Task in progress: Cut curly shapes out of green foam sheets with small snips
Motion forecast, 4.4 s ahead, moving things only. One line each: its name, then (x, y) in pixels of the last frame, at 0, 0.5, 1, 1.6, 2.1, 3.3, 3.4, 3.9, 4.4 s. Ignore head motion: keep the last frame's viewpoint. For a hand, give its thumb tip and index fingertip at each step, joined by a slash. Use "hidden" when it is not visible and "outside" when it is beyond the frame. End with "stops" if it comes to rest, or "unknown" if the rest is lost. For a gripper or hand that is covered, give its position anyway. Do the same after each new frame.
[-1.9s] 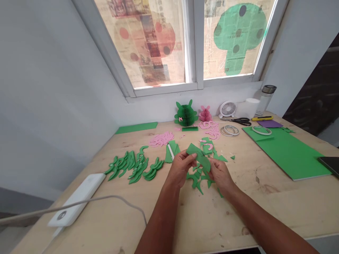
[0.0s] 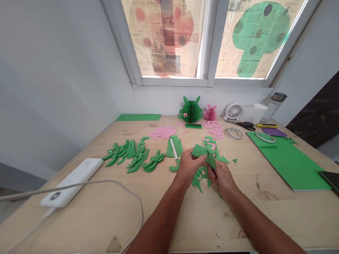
small metal snips: (211, 169) (212, 168) (211, 168) (211, 168) (212, 168) hidden hidden (207, 156) (208, 156)

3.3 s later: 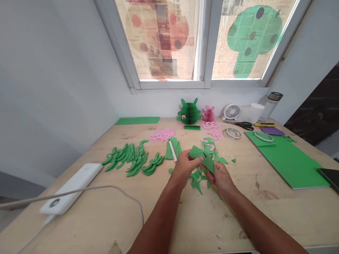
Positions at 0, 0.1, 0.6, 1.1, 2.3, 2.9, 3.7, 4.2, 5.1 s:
green foam piece: (202, 157) (202, 156) (203, 158) (203, 158) (203, 161) (202, 162) (201, 162) (201, 162) (199, 166)
right hand: (207, 160)/(204, 172) (207, 160)/(204, 172) (205, 160)/(205, 171) (206, 160)/(208, 174) (206, 159)/(209, 174) (206, 159)/(210, 172) (206, 159)/(211, 173) (207, 159)/(210, 172) (207, 158)/(207, 173)

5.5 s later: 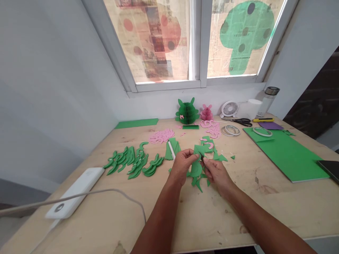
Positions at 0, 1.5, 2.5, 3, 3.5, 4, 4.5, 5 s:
green foam piece: (197, 164) (197, 164) (196, 164) (196, 164) (198, 164) (199, 165) (204, 165) (206, 167)

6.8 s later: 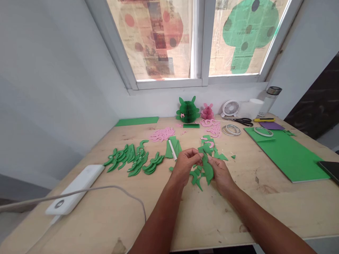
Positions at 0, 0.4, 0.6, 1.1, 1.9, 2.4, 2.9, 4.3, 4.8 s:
green foam piece: (208, 167) (208, 166) (208, 166) (208, 167) (206, 167) (205, 167) (205, 167) (201, 168) (200, 168)

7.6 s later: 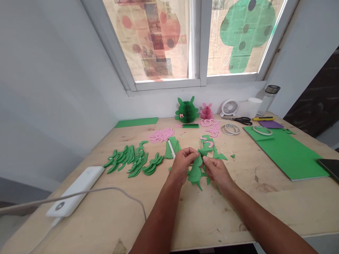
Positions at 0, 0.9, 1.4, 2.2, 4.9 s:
green foam piece: (196, 169) (195, 170) (195, 170) (199, 168) (205, 167)
small metal snips: (203, 160) (202, 158) (203, 157) (205, 154) (215, 152)

